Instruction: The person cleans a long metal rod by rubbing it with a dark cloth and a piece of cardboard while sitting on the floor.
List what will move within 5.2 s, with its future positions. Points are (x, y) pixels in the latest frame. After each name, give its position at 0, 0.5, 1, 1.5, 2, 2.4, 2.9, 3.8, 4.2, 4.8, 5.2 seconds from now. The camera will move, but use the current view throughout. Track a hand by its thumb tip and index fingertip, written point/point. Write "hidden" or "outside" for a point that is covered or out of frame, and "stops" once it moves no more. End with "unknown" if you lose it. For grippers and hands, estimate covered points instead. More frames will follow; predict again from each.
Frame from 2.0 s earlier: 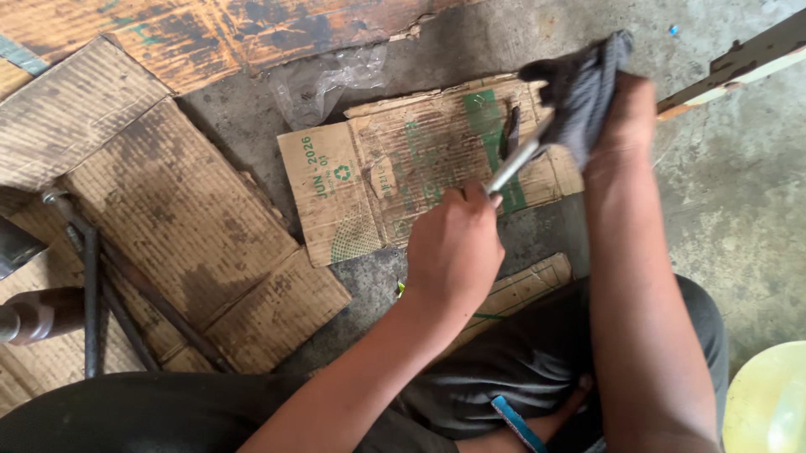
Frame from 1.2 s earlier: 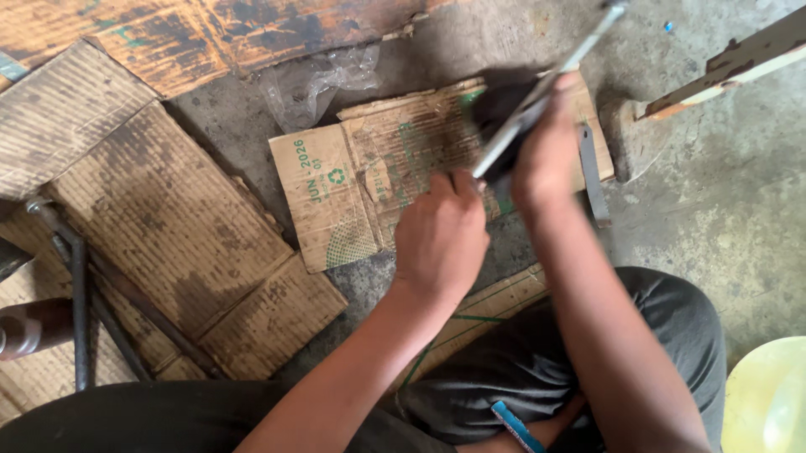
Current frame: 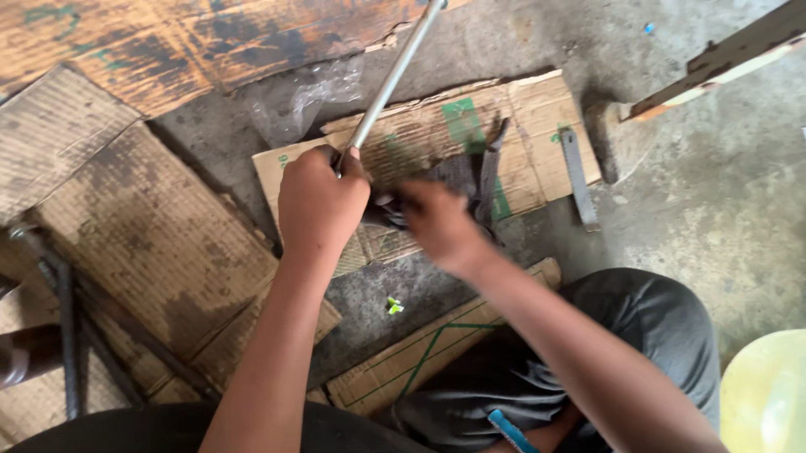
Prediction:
long silver metal rod: (382, 98) (433, 144) (429, 142) (430, 141) (428, 146) (428, 146) (427, 152) (427, 153) (423, 150) (429, 150) (431, 147)
dark grey cloth: (451, 186) (405, 220) stops
small dark folded piece of sandpaper: (499, 133) (515, 133) (507, 127) (458, 138) (422, 168) (419, 177) (497, 115) (492, 118) (496, 108) (488, 119) (490, 116)
left hand: (355, 150)/(346, 176) (396, 178)/(384, 193) (385, 184)/(374, 196) (395, 184)/(376, 192) (392, 183)/(373, 192) (394, 186)/(374, 193) (394, 188)/(376, 194) (390, 191)/(372, 196) (391, 187)/(374, 192) stops
right hand: (411, 211)/(393, 203) (499, 136)/(518, 137) (498, 124)/(503, 109) (451, 142)/(449, 129) (433, 151)/(435, 146) (439, 170)/(430, 150) (495, 103)/(498, 100) (490, 122)/(489, 115) (490, 107)/(493, 100) (475, 132)/(469, 125) (489, 109)/(491, 102)

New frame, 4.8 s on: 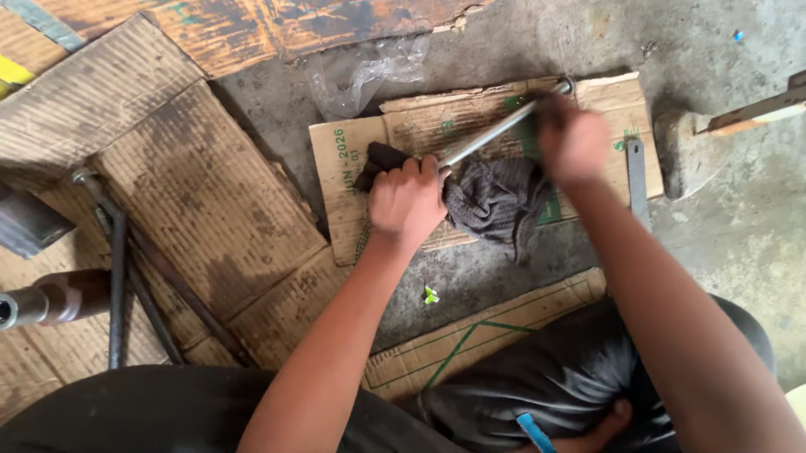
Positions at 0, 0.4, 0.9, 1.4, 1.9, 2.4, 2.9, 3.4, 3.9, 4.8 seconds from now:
small dark folded piece of sandpaper: (550, 111) (554, 107) (559, 99) (510, 133) (489, 165) (480, 164) (520, 144) (571, 104) (570, 116) (548, 130)
right hand: (531, 124)/(526, 117) (552, 101)/(554, 94) (540, 100)/(539, 92) (508, 140)/(503, 127) (492, 160)/(478, 150) (481, 174)/(470, 158) (516, 151)/(511, 140) (560, 116)/(556, 98) (561, 117)/(555, 96) (550, 137)/(546, 111)

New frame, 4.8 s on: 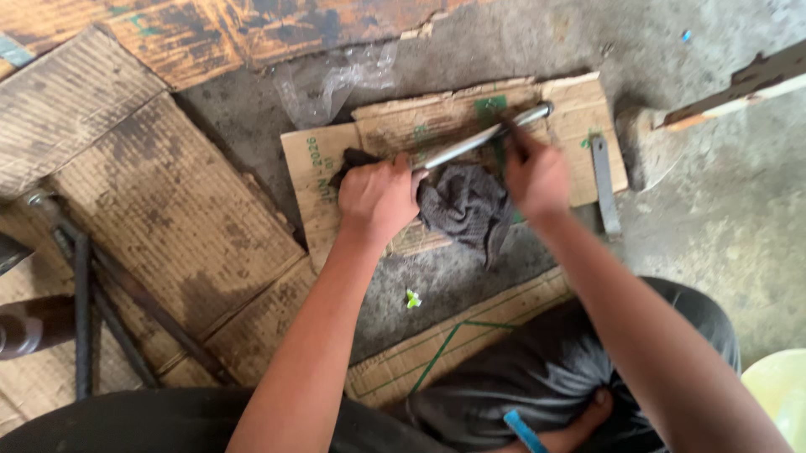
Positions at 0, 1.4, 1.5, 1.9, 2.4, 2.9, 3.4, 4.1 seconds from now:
long silver metal rod: (463, 146) (461, 147) (467, 142) (462, 146) (464, 147) (462, 147) (457, 127) (461, 136)
small dark folded piece of sandpaper: (513, 135) (536, 125) (513, 130) (527, 123) (530, 121) (531, 122) (585, 90) (538, 109)
right hand: (514, 141)/(510, 117) (525, 135)/(519, 100) (516, 140)/(512, 109) (523, 140)/(519, 113) (529, 129)/(523, 98) (527, 128)/(525, 96) (591, 92)/(583, 71) (535, 114)/(539, 113)

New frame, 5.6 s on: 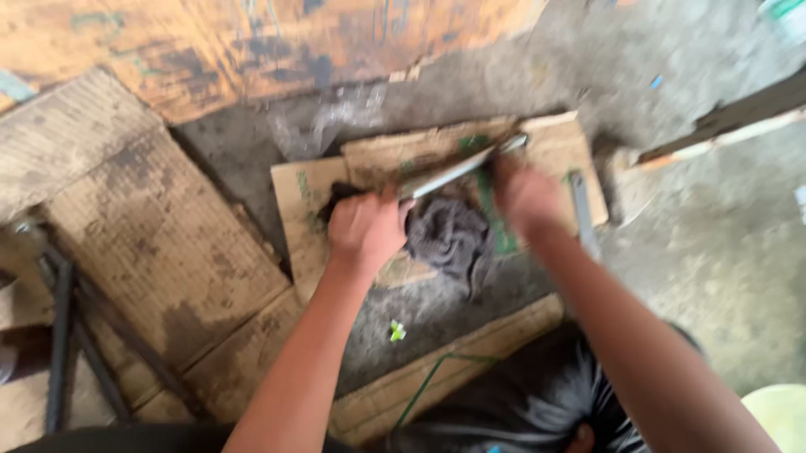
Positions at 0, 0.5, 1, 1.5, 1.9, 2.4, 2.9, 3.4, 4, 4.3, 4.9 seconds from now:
small dark folded piece of sandpaper: (501, 164) (507, 164) (514, 150) (516, 158) (492, 159) (496, 170) (458, 179) (419, 188) (509, 134) (470, 170) (455, 186)
left hand: (410, 201)/(389, 191) (404, 206)/(383, 198) (408, 202)/(384, 207) (413, 202)/(388, 213) (408, 196)/(385, 205) (411, 196)/(387, 212) (410, 197)/(387, 204) stops
right hand: (498, 183)/(502, 149) (504, 187)/(503, 170) (515, 171)/(517, 127) (508, 171)/(513, 139) (503, 194)/(494, 150) (502, 196)/(495, 164) (474, 202)/(465, 194) (441, 209)/(432, 193) (521, 160)/(514, 121) (475, 201)/(482, 181) (458, 210)/(460, 195)

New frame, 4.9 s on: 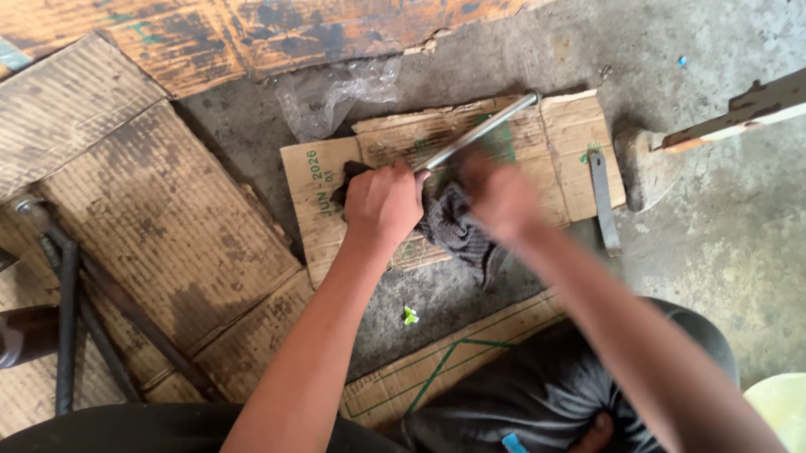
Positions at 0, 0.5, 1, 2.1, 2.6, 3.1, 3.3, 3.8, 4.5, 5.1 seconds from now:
small dark folded piece of sandpaper: (471, 166) (467, 161) (515, 120) (460, 158) (519, 123) (507, 131) (442, 174) (513, 132) (437, 169) (497, 129)
left hand: (423, 175)/(401, 184) (422, 178)/(399, 185) (419, 176)/(398, 189) (413, 183)/(401, 177) (420, 181)/(405, 180) (417, 178)/(400, 179) (419, 179)/(401, 181) (417, 183)/(396, 168) (416, 179)/(397, 155) (413, 181)/(396, 167)
right hand: (475, 191)/(476, 175) (468, 187)/(487, 178) (519, 138)/(517, 107) (467, 184)/(459, 154) (523, 143)/(523, 128) (506, 155)/(517, 146) (461, 198)/(457, 162) (508, 157)/(513, 141) (472, 192)/(454, 162) (503, 157)/(501, 132)

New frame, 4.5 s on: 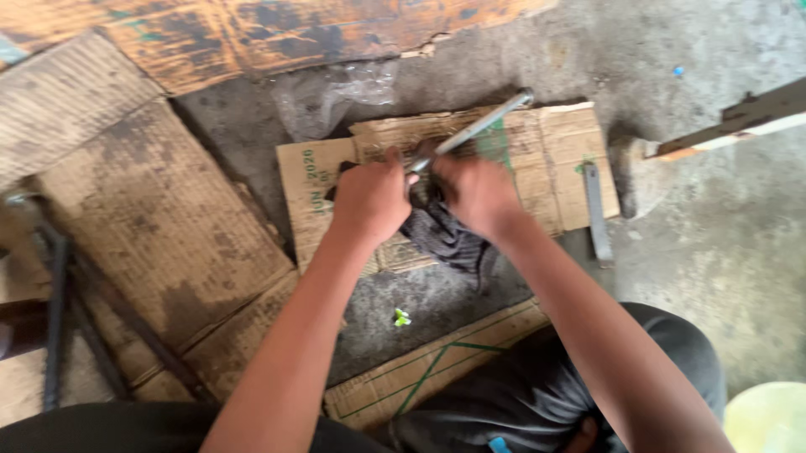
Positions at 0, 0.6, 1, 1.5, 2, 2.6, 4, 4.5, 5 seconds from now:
long silver metal rod: (451, 142) (451, 142) (451, 143) (454, 149) (457, 148) (466, 157) (462, 159) (441, 137) (460, 93)
dark grey cloth: (443, 235) (443, 235) (443, 235) (443, 235) (443, 235) (443, 235) (443, 235) (443, 235) (469, 211)
small dark folded piece of sandpaper: (432, 166) (493, 129) (502, 128) (506, 137) (514, 135) (432, 175) (510, 140) (520, 147) (532, 156)
left hand: (410, 176)/(391, 151) (406, 178)/(391, 163) (406, 178)/(392, 166) (412, 176)/(389, 188) (410, 181)/(392, 194) (409, 190)/(403, 181) (408, 185)/(396, 185) (404, 174)/(382, 161) (418, 155)/(386, 171)
right hand: (467, 191)/(450, 160) (499, 157)/(498, 132) (498, 150)/(492, 121) (510, 157)/(510, 117) (515, 153)/(518, 113) (466, 196)/(448, 155) (515, 164)/(515, 152) (504, 175)/(519, 128) (488, 188)/(489, 189)

